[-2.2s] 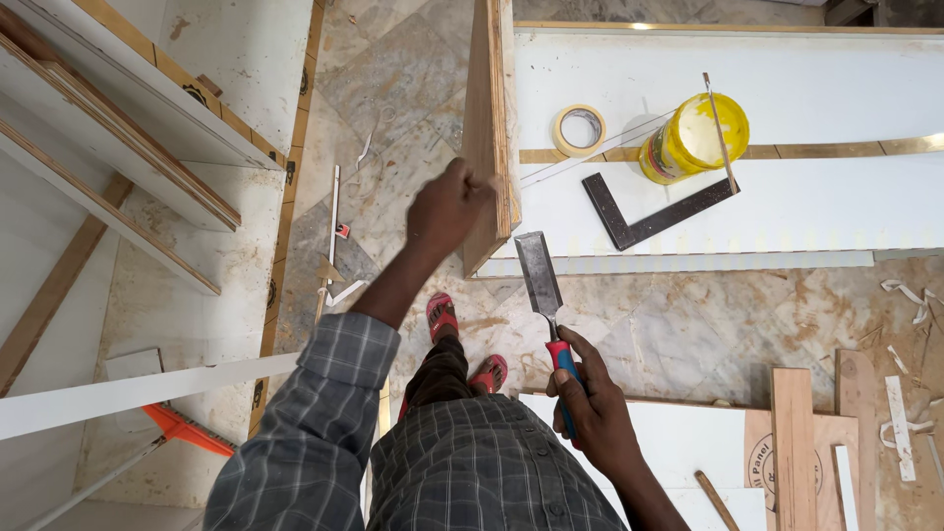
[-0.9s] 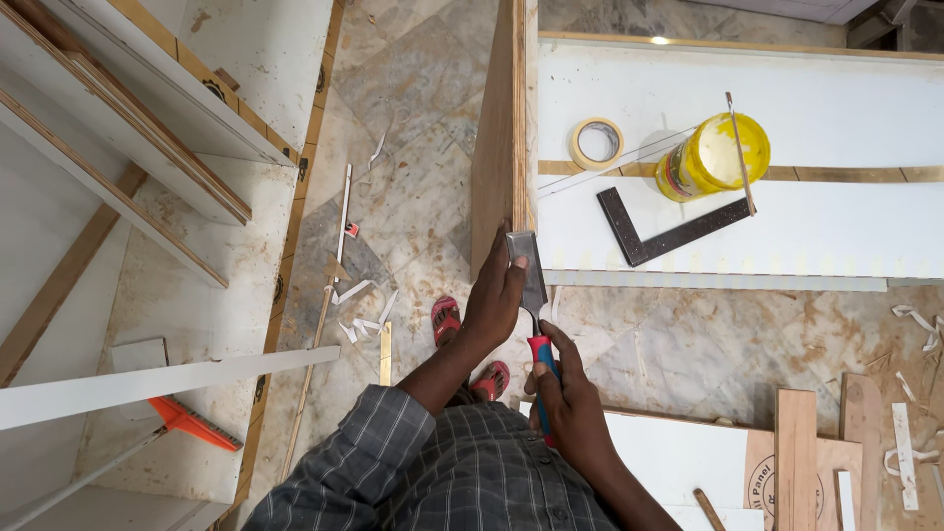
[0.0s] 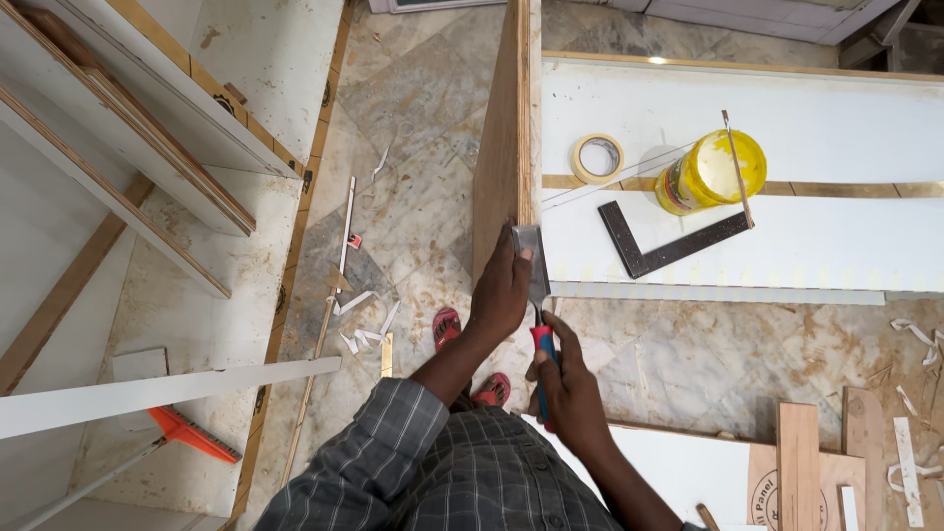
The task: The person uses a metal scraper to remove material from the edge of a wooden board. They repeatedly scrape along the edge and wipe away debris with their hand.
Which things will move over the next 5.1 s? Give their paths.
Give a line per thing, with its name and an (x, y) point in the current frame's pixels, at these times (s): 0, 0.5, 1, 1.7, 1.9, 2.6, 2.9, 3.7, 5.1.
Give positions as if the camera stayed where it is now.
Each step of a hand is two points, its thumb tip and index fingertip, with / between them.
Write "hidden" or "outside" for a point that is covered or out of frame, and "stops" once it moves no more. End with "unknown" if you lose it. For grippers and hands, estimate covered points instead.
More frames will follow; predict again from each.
wide chisel with red and blue handle: (538, 317) (539, 315) (537, 304) (535, 285) (533, 292) (533, 271) (597, 269) (588, 376) (598, 366)
left hand: (524, 257)/(508, 224) (528, 248)/(509, 215) (527, 238)/(505, 207) (524, 230)/(502, 202) (523, 227)/(501, 200) (518, 211)/(502, 189) (518, 184)/(494, 197) (528, 233)/(511, 242) (512, 285)/(491, 292)
right hand: (541, 355)/(549, 316) (540, 345)/(547, 308) (538, 336)/(546, 300) (537, 328)/(544, 292) (536, 322)/(542, 288) (534, 303)/(541, 269) (601, 310)/(606, 275) (597, 413)/(596, 375) (606, 407)/(607, 366)

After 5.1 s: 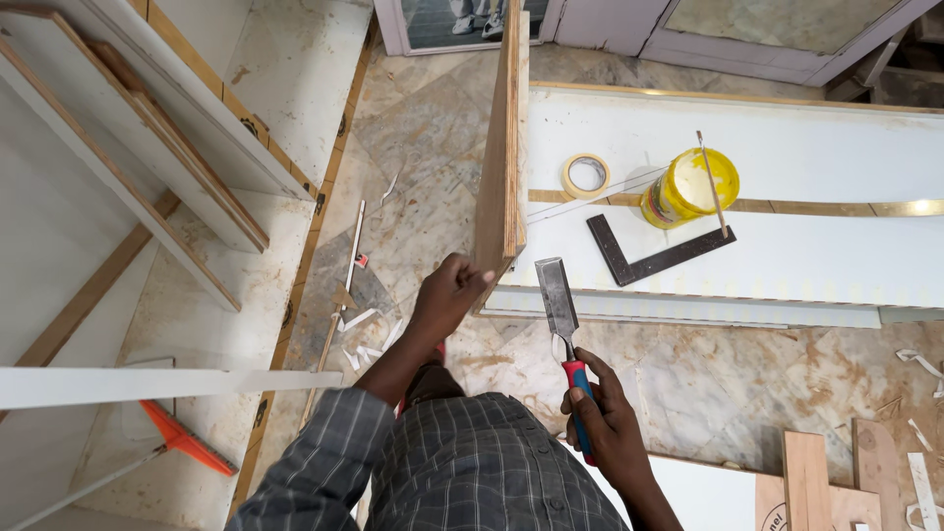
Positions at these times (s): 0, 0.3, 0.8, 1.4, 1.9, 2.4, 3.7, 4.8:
wide chisel with red and blue handle: (569, 353) (555, 323) (523, 294) (517, 255) (516, 255) (517, 247) (517, 236) (520, 223)
left hand: (490, 276)/(471, 283) (503, 236)/(489, 244) (496, 222)/(487, 203) (513, 201)/(488, 175) (513, 196)/(489, 173) (511, 192)/(488, 170) (511, 179)/(493, 164) (512, 175)/(492, 163)
right hand: (575, 390)/(579, 354) (557, 356)/(565, 324) (524, 321)/(533, 296) (517, 274)/(526, 255) (515, 269)/(523, 249) (513, 265)/(522, 244) (512, 252)/(521, 232) (514, 240)/(522, 219)

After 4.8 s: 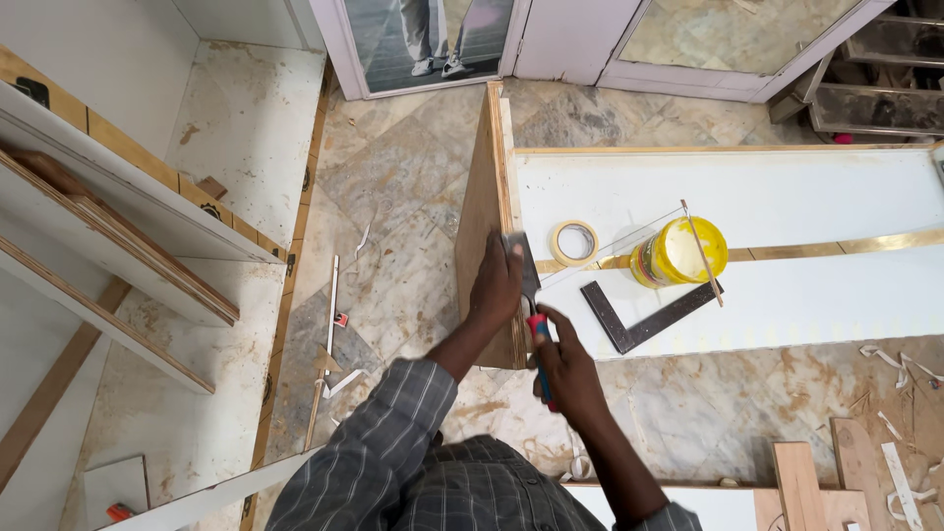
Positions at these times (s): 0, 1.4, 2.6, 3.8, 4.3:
wide chisel with red and blue handle: (534, 310) (589, 415) (602, 450) (571, 433) (581, 366)
left hand: (518, 256)/(493, 239) (508, 261)/(499, 266) (498, 320)/(494, 337) (497, 342)/(495, 354) (503, 261)/(489, 272)
right hand: (537, 341)/(539, 312) (600, 447)/(596, 413) (616, 487)/(609, 444) (589, 472)/(585, 427) (580, 407)/(591, 370)

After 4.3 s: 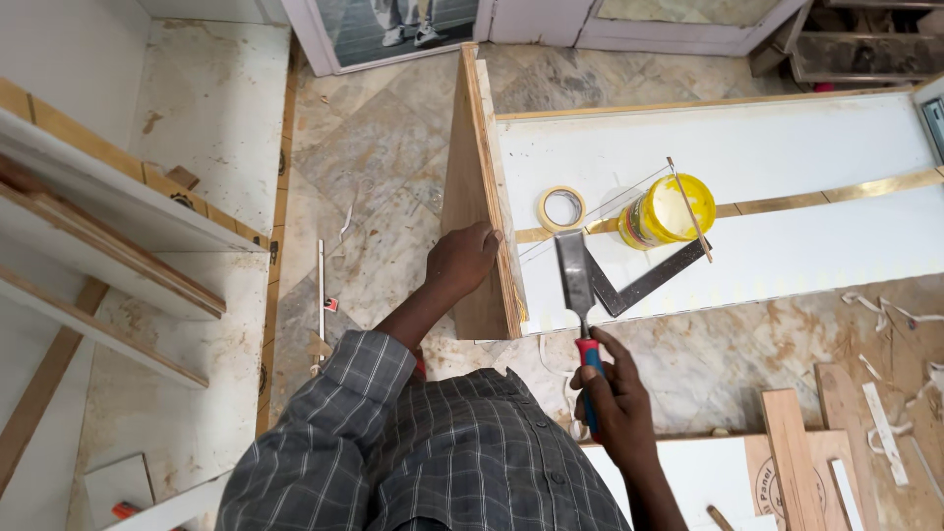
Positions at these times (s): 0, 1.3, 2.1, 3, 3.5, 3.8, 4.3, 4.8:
wide chisel with red and blue handle: (584, 329) (565, 296) (540, 274) (513, 265) (505, 247) (504, 243) (506, 257) (540, 223)
left hand: (500, 231)/(486, 244) (460, 113)/(442, 139) (494, 172)/(452, 114) (478, 199)/(477, 205) (475, 187)/(471, 201) (476, 190)/(472, 201) (473, 194)/(471, 202) (477, 183)/(462, 193)
right hand: (586, 368)/(594, 332) (562, 326)/(574, 305) (538, 301)/(551, 283) (518, 290)/(525, 269) (506, 268)/(514, 250) (506, 269)/(513, 249) (508, 269)/(513, 250) (538, 252)/(551, 230)

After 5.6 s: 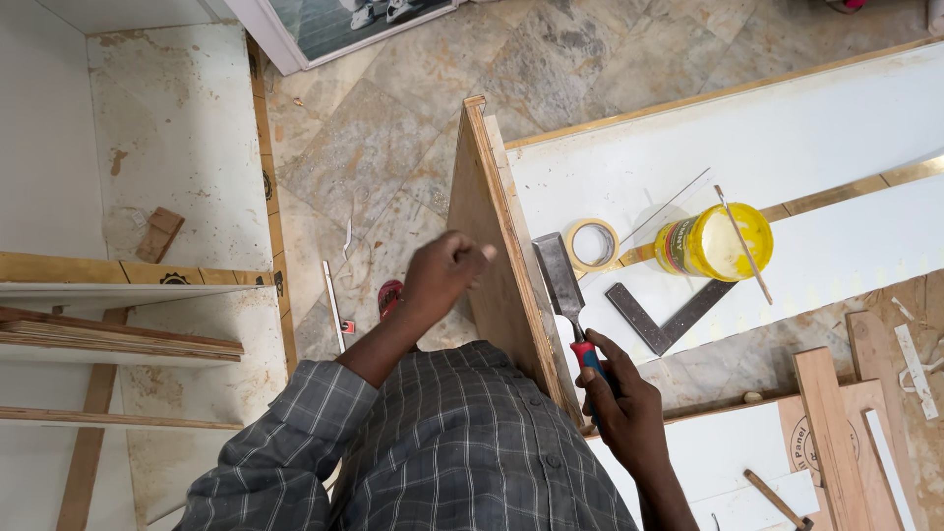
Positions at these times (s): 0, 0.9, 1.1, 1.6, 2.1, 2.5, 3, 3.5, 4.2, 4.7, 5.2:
wide chisel with red and blue handle: (578, 333) (571, 356) (572, 362) (570, 364) (567, 361) (562, 346) (563, 362) (560, 344) (577, 313) (561, 328) (545, 310)
left hand: (490, 252)/(475, 264) (488, 213)/(489, 229) (446, 167)/(451, 189) (522, 291)/(513, 303) (522, 286)/(513, 301) (519, 286)/(509, 300) (516, 281)/(509, 296) (515, 279)/(506, 294) (509, 256)/(497, 269) (484, 223)/(479, 243) (516, 238)/(479, 207)
right hand: (586, 370)/(591, 335) (581, 392)/(587, 357) (581, 398)/(585, 362) (580, 397)/(582, 359) (579, 396)/(580, 360) (575, 392)/(575, 357) (569, 384)/(569, 351) (572, 384)/(570, 346) (585, 348)/(591, 315) (573, 363)/(575, 329) (553, 340)/(552, 305)

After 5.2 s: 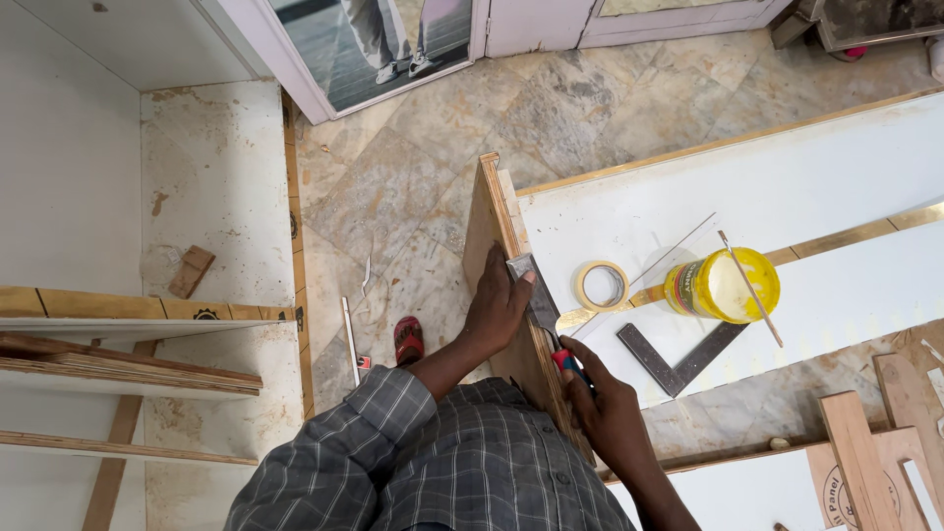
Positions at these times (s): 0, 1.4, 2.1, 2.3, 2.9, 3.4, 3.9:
wide chisel with red and blue handle: (558, 345) (550, 324) (542, 272) (538, 271) (538, 264) (537, 252) (532, 258)
left hand: (529, 275)/(493, 247) (521, 253)/(488, 223) (516, 206)/(486, 184) (515, 209)/(484, 187) (511, 204)/(480, 182) (512, 192)/(482, 171) (510, 189)/(483, 168)
right hand: (565, 375)/(564, 340) (559, 347)/(558, 312) (550, 294)/(549, 264) (547, 300)/(547, 271) (547, 293)/(545, 263) (546, 282)/(545, 251) (542, 279)/(540, 249)

